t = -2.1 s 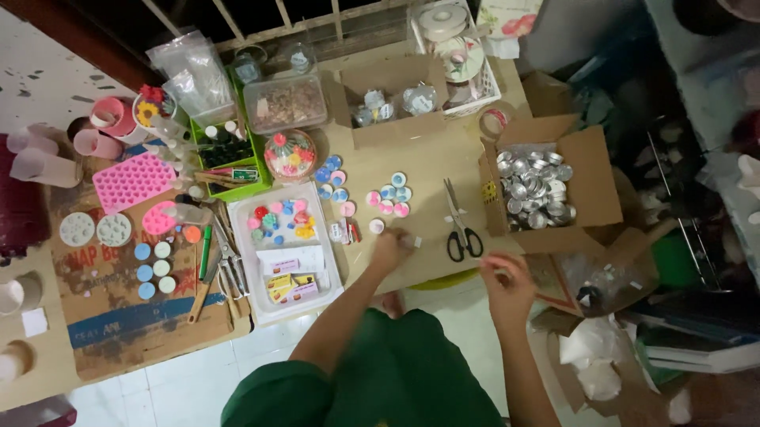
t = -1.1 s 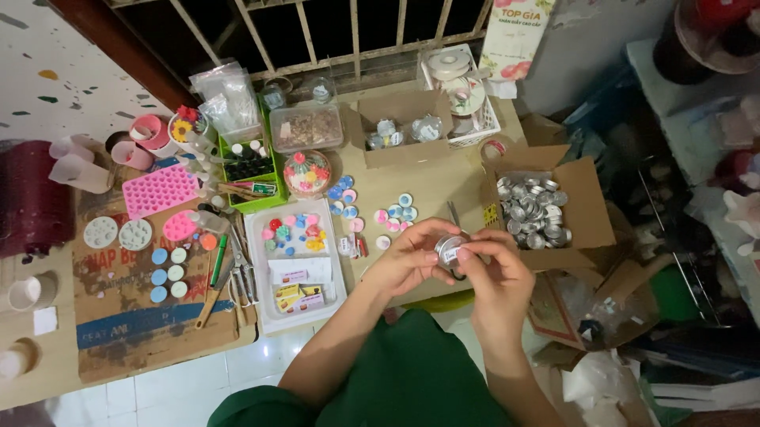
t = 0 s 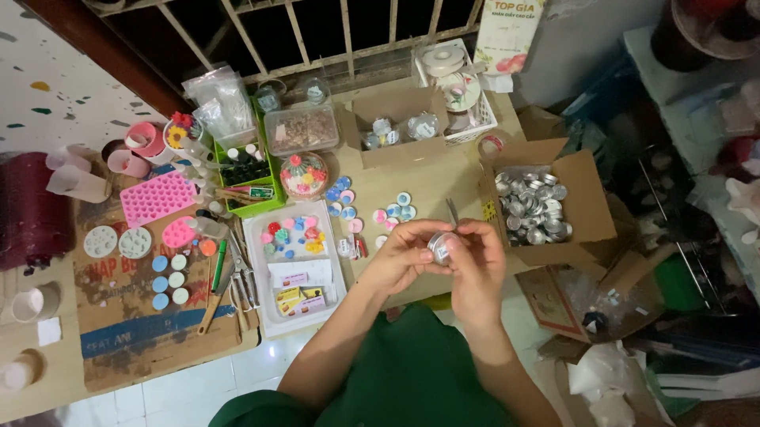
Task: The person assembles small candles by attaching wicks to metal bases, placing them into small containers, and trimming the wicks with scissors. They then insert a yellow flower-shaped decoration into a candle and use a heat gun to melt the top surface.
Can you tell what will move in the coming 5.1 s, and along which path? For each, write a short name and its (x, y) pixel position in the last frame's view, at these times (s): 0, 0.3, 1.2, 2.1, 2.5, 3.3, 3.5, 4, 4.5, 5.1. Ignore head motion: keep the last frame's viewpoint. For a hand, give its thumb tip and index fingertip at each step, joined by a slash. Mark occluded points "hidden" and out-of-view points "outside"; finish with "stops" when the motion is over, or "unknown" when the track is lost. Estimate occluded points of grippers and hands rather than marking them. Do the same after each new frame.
purple tealight candle in metal cup: (441, 248) (435, 243) (429, 235) (406, 221) (421, 229) (438, 235) (440, 236) (446, 237) hidden hidden
black-handled scissors: (454, 216) (454, 216) (454, 216) (467, 256) (471, 280) (491, 287) (494, 290) (499, 292) (487, 239) (472, 217)
left hand: (432, 253)/(450, 226) (427, 250)/(442, 224) (433, 255)/(430, 211) (417, 246)/(403, 208) (422, 258)/(432, 203) (438, 258)/(450, 234) (440, 259)/(452, 233) (442, 260)/(461, 234) (410, 244)/(409, 216) (403, 261)/(406, 233)
right hand: (445, 243)/(458, 230) (444, 235)/(450, 229) (476, 214)/(455, 215) (479, 293)/(481, 278) (501, 342)/(507, 318) (501, 349)/(504, 342) (502, 352)/(507, 346) (502, 355)/(504, 350) (479, 274)/(490, 281) (472, 256)/(486, 254)

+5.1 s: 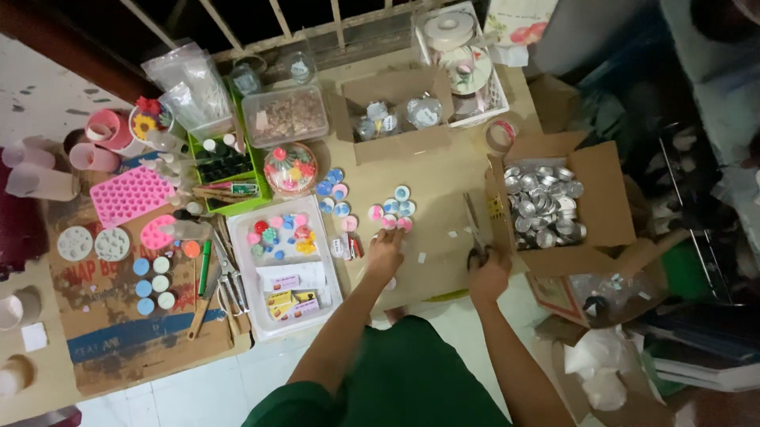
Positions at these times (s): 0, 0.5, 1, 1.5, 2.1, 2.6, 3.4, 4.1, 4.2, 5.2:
small white label sticker: (422, 257) (422, 257) (412, 256) (441, 297) (447, 297) (442, 317) (429, 323) (426, 327) (426, 328) (426, 334)
left hand: (400, 257)/(404, 229) (389, 270)/(390, 259) (388, 274)/(388, 272) (429, 295)/(425, 276) (439, 310)/(443, 292) (437, 327)/(442, 315) (431, 333)/(431, 311) (432, 341)/(425, 319) (433, 341)/(423, 320) (433, 347)/(422, 332)
right hand: (473, 254)/(489, 252) (419, 250)/(425, 242) (415, 260)/(417, 256) (440, 298)/(445, 317) (445, 302)/(449, 299) (453, 316)/(450, 310) (447, 335)/(444, 327) (449, 337)/(441, 332) (447, 338)/(441, 330) (446, 342)/(446, 337)

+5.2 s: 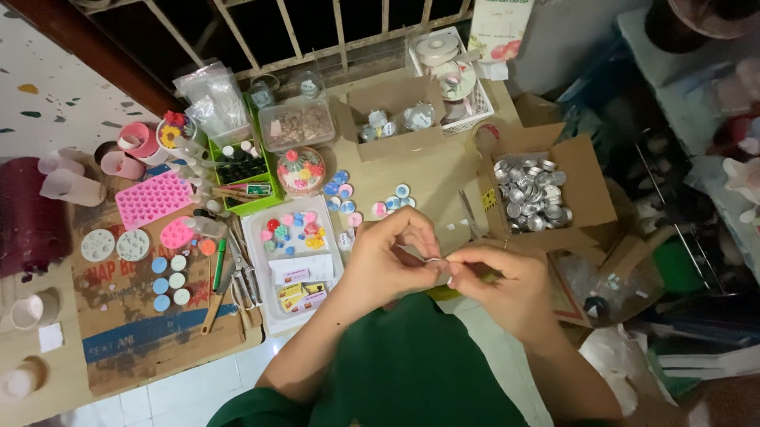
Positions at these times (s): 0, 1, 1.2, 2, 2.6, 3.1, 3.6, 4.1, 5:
small white label sticker: (435, 260) (432, 265) (430, 262) (428, 268) (441, 269) (448, 273) (435, 233) (411, 244) (442, 249)
left hand: (442, 266)/(432, 249) (438, 269)/(425, 252) (436, 268)/(424, 251) (435, 274)/(419, 256) (435, 267)/(437, 267) (439, 275)/(440, 274) (429, 246)/(426, 243) (384, 222)/(403, 237) (394, 298)/(390, 264)
right hand: (452, 268)/(452, 262) (454, 274)/(449, 273) (449, 274)/(447, 268) (450, 275)/(446, 269) (449, 270)/(447, 268) (448, 276)/(450, 276) (440, 229)/(438, 235) (452, 225)/(453, 223) (458, 276)/(461, 277)

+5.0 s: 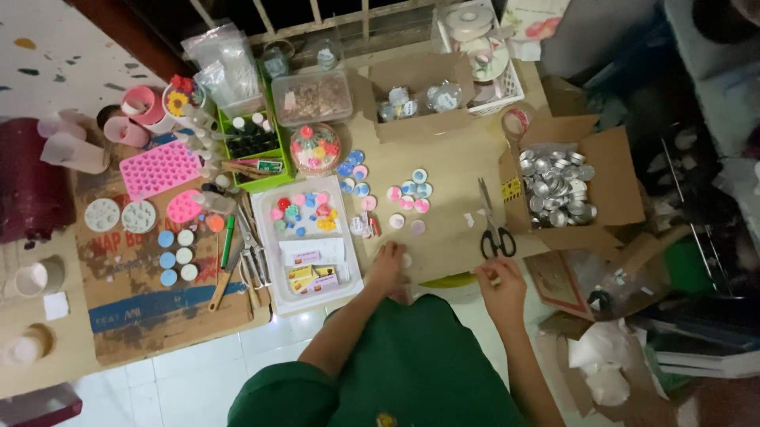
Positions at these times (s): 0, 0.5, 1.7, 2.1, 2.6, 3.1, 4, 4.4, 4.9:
purple and white tealight candle in metal cup: (404, 260) (450, 226) (463, 271) (463, 275) (468, 272) (466, 268) (454, 236) (428, 232) (421, 227)
black-handled scissors: (492, 224) (492, 224) (492, 224) (492, 224) (492, 224) (492, 224) (492, 224) (492, 224) (485, 238)
small white label sticker: (469, 244) (490, 249) (468, 290) (465, 285) (461, 287) (463, 280) hidden hidden hidden
left hand: (406, 282)/(404, 248) (456, 243)/(449, 209) (449, 300)/(476, 241) (451, 303)/(480, 248) (454, 300)/(480, 245) (454, 300)/(476, 239) (467, 271)/(459, 210) (444, 259)/(434, 210) (440, 255)/(427, 208)
right hand: (478, 268)/(482, 270) (499, 249)/(499, 246) (481, 296)/(485, 289) (477, 285)/(487, 275) (471, 284)/(496, 259) (470, 270)/(491, 257) (424, 284)/(463, 244) (486, 237)/(487, 242) (482, 237)/(492, 241)

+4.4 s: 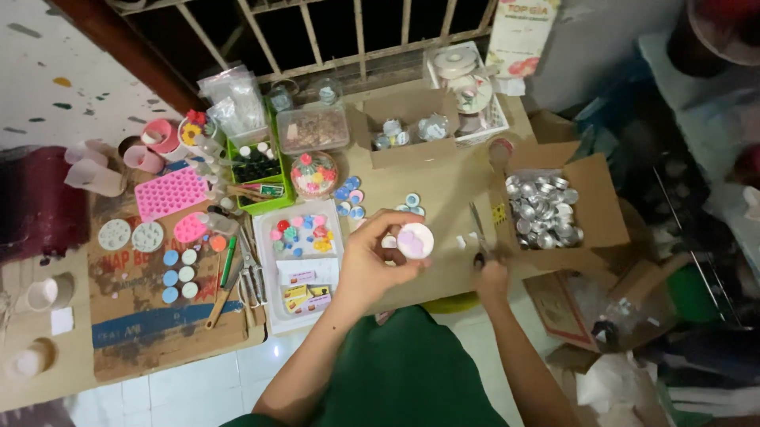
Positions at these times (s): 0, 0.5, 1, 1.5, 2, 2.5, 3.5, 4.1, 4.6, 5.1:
purple and white tealight candle in metal cup: (414, 241) (408, 235) (416, 222) (439, 229) (446, 233) (448, 235) (381, 280) (391, 290) (398, 284) (431, 243)
black-handled scissors: (483, 243) (464, 242) (400, 274) (454, 277) (470, 286) (478, 290) (485, 236) (457, 192) (466, 183) (466, 183)
left hand: (430, 265)/(420, 221) (425, 261)/(412, 218) (424, 247)/(421, 202) (444, 251)/(447, 209) (448, 252)/(454, 213) (449, 252)/(457, 213) (389, 292)/(384, 273) (397, 302)/(392, 284) (406, 294)/(400, 276) (438, 256)/(431, 234)
right hand: (480, 263)/(481, 268) (477, 263)/(487, 268) (466, 335)/(479, 323) (467, 339)/(477, 333) (464, 342)/(470, 342) (460, 342)/(468, 342) (479, 262)/(493, 269) (470, 215)/(473, 206) (450, 249)/(454, 241) (489, 268)/(491, 271)

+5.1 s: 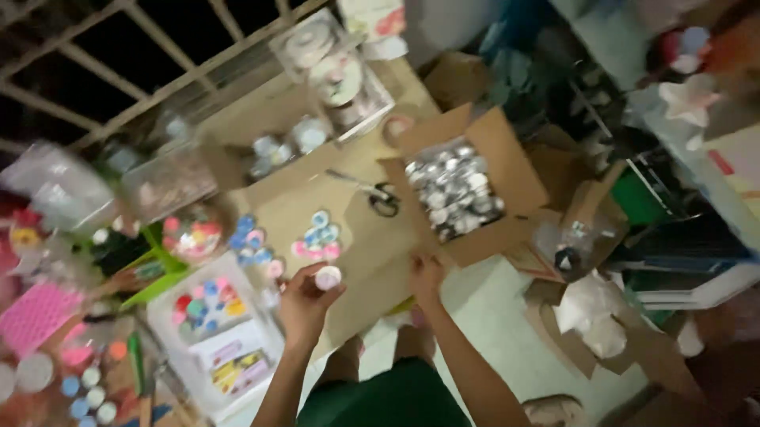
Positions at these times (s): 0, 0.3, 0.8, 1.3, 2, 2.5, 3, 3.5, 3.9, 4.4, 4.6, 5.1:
purple and white tealight candle in metal cup: (328, 278) (394, 230) (499, 187) (518, 245) (324, 382) (252, 419) (254, 403) (253, 394) (271, 360) (295, 268) (355, 253) (326, 271)
small white label sticker: hidden hidden hidden hidden (326, 390) outside (256, 416) (252, 406) hidden hidden hidden hidden
left hand: (339, 290)/(325, 266) (417, 242)/(400, 212) (531, 201)/(508, 165) (531, 282)/(521, 196) outside outside outside outside outside/(193, 421) (186, 386)/(216, 332) (147, 403)/(159, 354) outside/(148, 423)
right hand: (418, 254)/(421, 257) (591, 244)/(583, 246) (608, 187)/(616, 199) (539, 274)/(530, 215) (349, 416)/(301, 364) (305, 394)/(255, 365) (300, 385)/(258, 352) (296, 377)/(258, 346) (255, 393)/(261, 339) (286, 289)/(296, 260) (346, 268)/(354, 251) (336, 274)/(347, 249)

